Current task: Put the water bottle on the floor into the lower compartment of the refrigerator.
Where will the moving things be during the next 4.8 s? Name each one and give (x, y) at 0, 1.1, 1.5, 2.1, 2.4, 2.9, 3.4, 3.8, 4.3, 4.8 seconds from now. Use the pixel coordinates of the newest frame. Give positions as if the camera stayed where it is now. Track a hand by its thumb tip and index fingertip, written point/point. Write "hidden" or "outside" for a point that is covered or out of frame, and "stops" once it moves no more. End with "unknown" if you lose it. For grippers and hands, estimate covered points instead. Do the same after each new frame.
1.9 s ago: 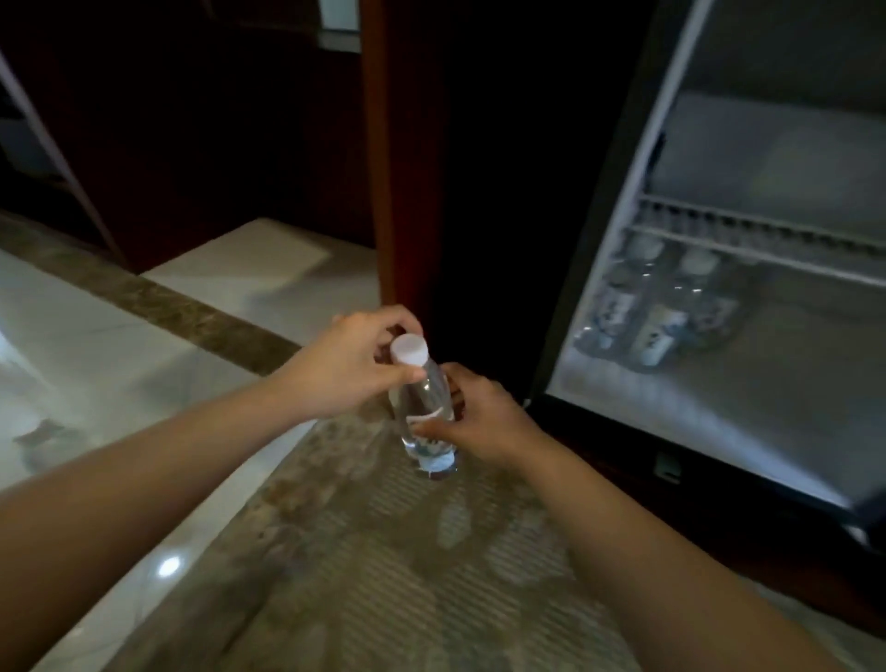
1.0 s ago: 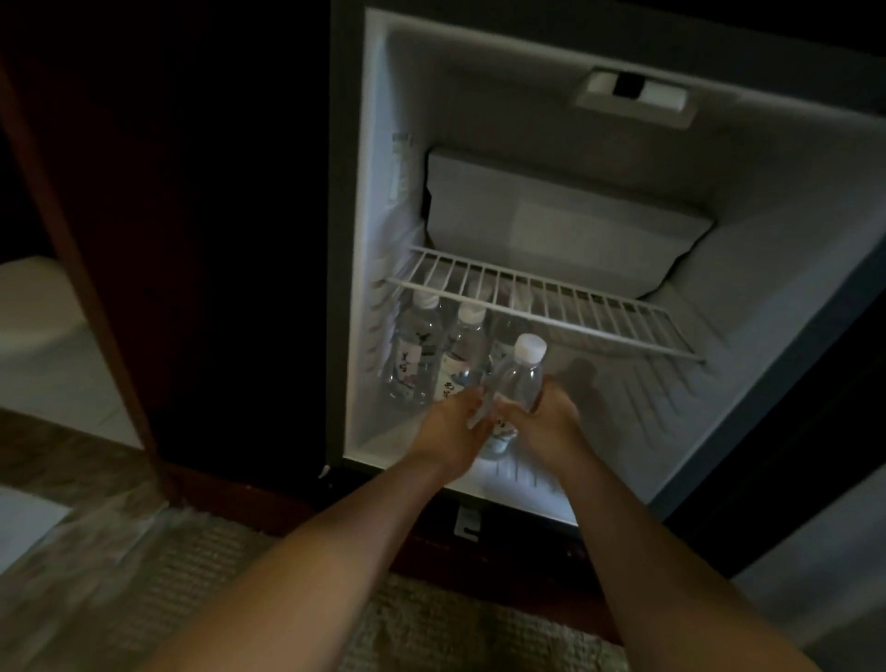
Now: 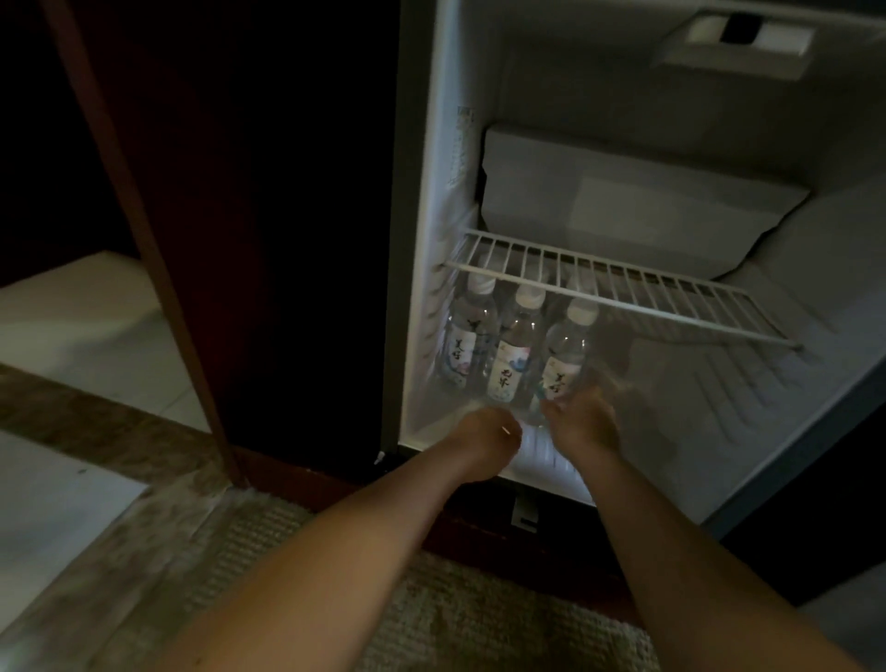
clear water bottle with white floral label: hidden outside outside outside outside (262, 591) (445, 524) (561, 432) (626, 421) (609, 367)
left hand: (510, 430)/(515, 433) outside outside outside outside (308, 528)/(315, 494) (488, 476)/(471, 452) (587, 388)/(583, 357) (556, 440)/(547, 426) (537, 457)/(513, 471)
right hand: (542, 396)/(564, 397) (73, 566)/(65, 595) (45, 619)/(65, 640) (42, 617)/(59, 628) (75, 626)/(111, 568) (297, 624)/(327, 507) (437, 516)/(468, 458) (533, 433)/(580, 385) (609, 414)/(652, 399) (592, 361)/(632, 339)

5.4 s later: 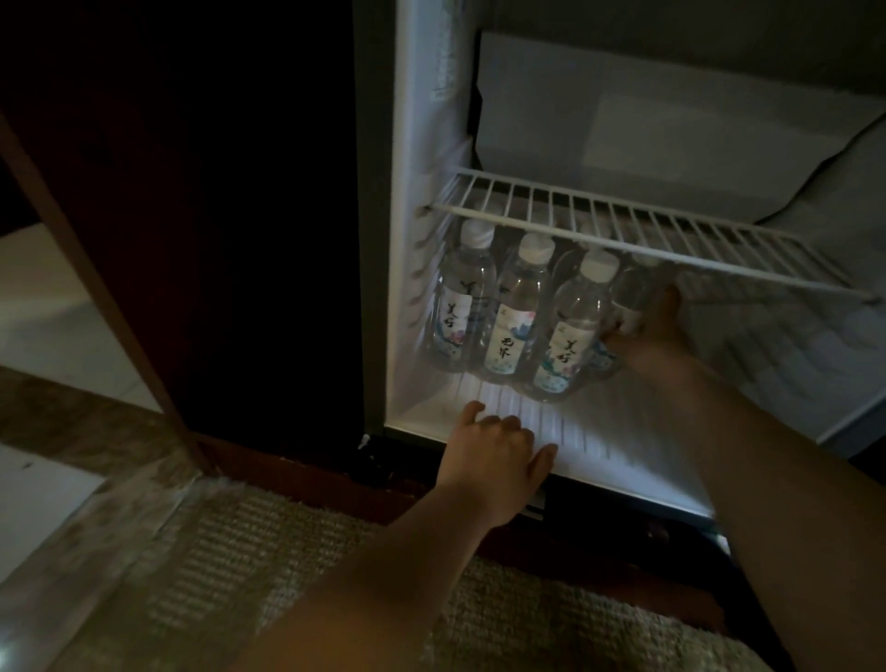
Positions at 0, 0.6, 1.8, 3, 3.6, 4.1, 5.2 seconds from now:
clear water bottle with white floral label: (622, 316) (630, 335) stops
clear water bottle with white and blue label: outside outside outside outside (245, 543) (486, 462) (634, 351)
left hand: (549, 437)/(516, 455) (518, 461)/(498, 466) outside outside (246, 467)/(225, 454) (518, 382)/(478, 391) (590, 444)/(589, 389)
right hand: (601, 331)/(665, 284) (534, 427)/(536, 433) outside outside (226, 581)/(280, 463) (454, 463)/(504, 406) (601, 358)/(634, 344)

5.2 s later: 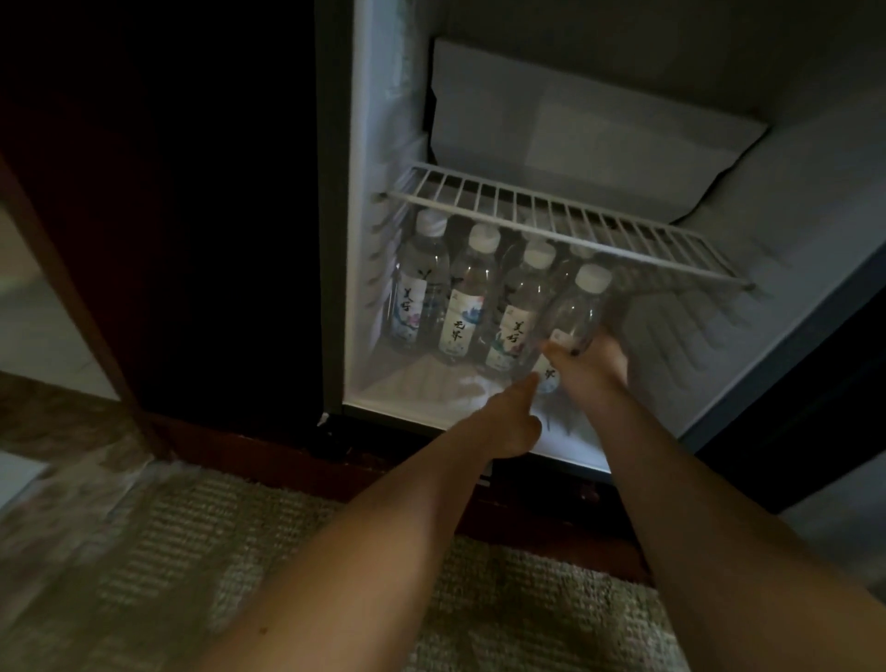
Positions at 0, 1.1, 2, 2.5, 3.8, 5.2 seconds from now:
clear water bottle with white and orange label: hidden hidden hidden hidden outside (618, 370)
left hand: (530, 416)/(531, 368) (411, 442)/(397, 449) outside unknown
right hand: (542, 340)/(571, 328) (457, 394)/(466, 411) outside outside outside (577, 370)/(625, 384)

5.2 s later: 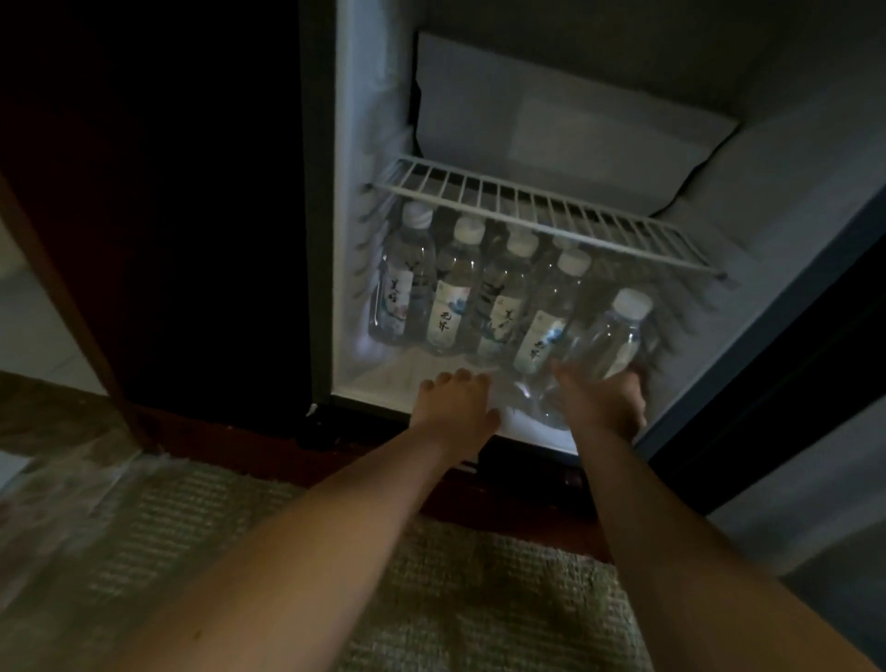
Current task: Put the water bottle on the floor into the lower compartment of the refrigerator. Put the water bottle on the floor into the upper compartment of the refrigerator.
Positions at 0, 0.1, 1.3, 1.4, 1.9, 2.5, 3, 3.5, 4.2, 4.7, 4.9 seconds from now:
clear water bottle with white and orange label: (598, 358) (603, 346) (595, 304) stops
clear water bottle with white floral label: hidden hidden hidden hidden hidden outside outside outside outside (538, 477) (537, 443)
left hand: (496, 405)/(486, 375) (487, 399)/(474, 383) (495, 395)/(469, 399) (488, 402)/(469, 404) (530, 500)/(520, 514) outside outside outside outside/(557, 654) (526, 551)/(497, 496) (532, 507)/(486, 466)
right hand: (560, 358)/(606, 371) (562, 349)/(613, 363) (573, 352)/(558, 346) (573, 366)/(567, 364) (552, 482)/(539, 491) outside outside outside (632, 637)/(647, 620) (577, 387)/(590, 381) (562, 361)/(592, 391)

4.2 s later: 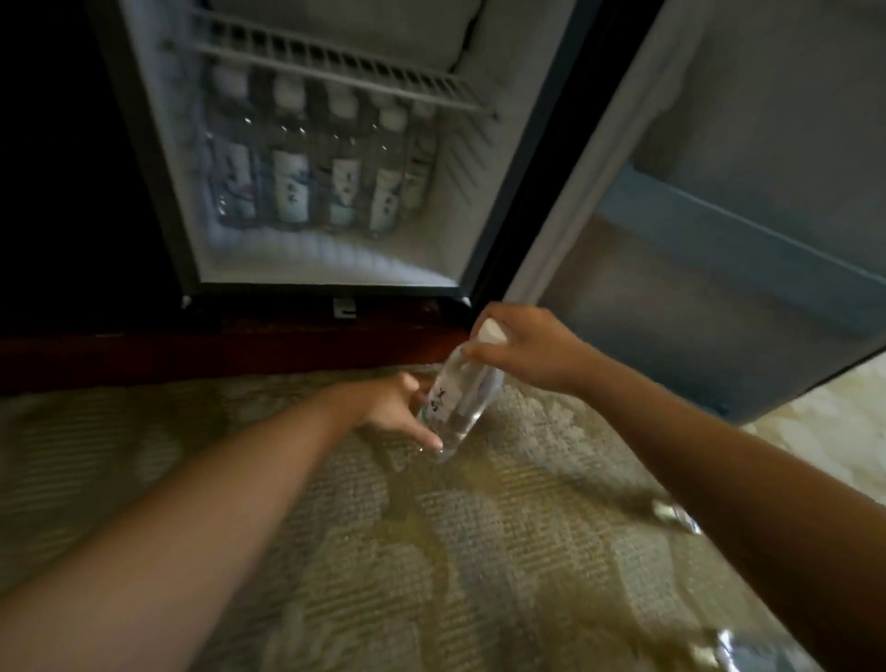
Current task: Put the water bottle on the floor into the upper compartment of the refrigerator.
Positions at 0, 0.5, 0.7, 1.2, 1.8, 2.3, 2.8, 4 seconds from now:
clear water bottle with white floral label: (461, 391) (394, 282) (388, 258) (394, 220) (427, 204) (425, 187) (423, 176) (423, 188)
left hand: (449, 453)/(434, 400) (395, 330)/(370, 311) (394, 303)/(356, 289) (399, 265)/(361, 260) (379, 228)/(358, 216) (393, 233)/(374, 223) (365, 242)/(349, 238) (603, 530)/(585, 510)
right hand: (461, 345)/(470, 339) (405, 209)/(415, 206) (392, 193)/(419, 214) (377, 193)/(398, 206) (408, 189)/(439, 187) (405, 171)/(437, 164) (418, 183)/(447, 162) (655, 522)/(645, 520)

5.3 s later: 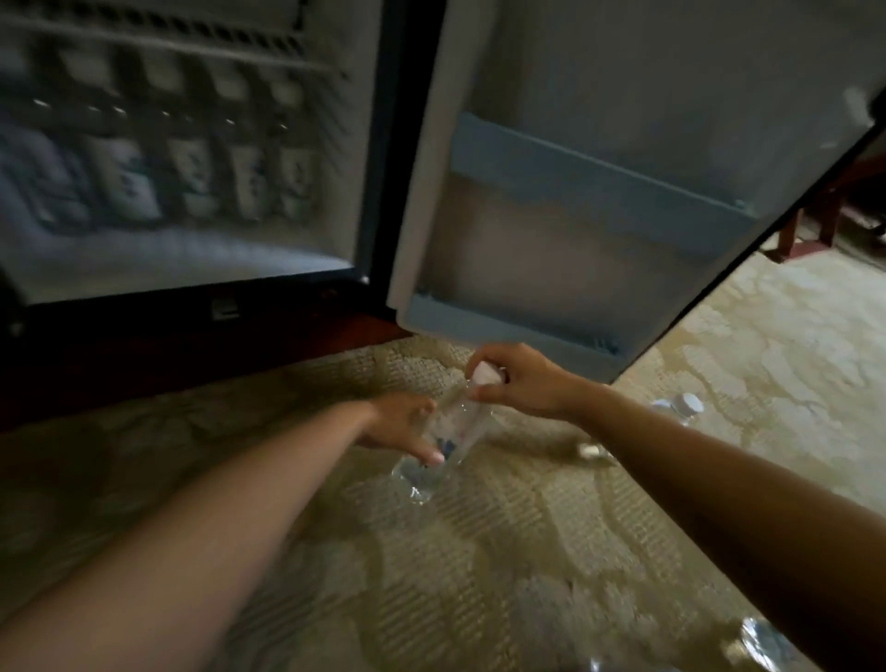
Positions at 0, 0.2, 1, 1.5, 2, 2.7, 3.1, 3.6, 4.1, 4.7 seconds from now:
clear water bottle with white and blue label: (446, 434) (339, 373) outside outside outside outside outside outside hidden hidden
left hand: (447, 459)/(446, 415) (364, 407)/(364, 381) outside/(24, 18) outside outside outside outside (283, 237)/(288, 243) (504, 418)/(500, 418) (572, 407)/(556, 412)
right hand: (463, 393)/(465, 378) (364, 316)/(366, 299) outside outside outside outside outside (288, 231)/(282, 233) (508, 422)/(503, 421) (663, 416)/(681, 379)

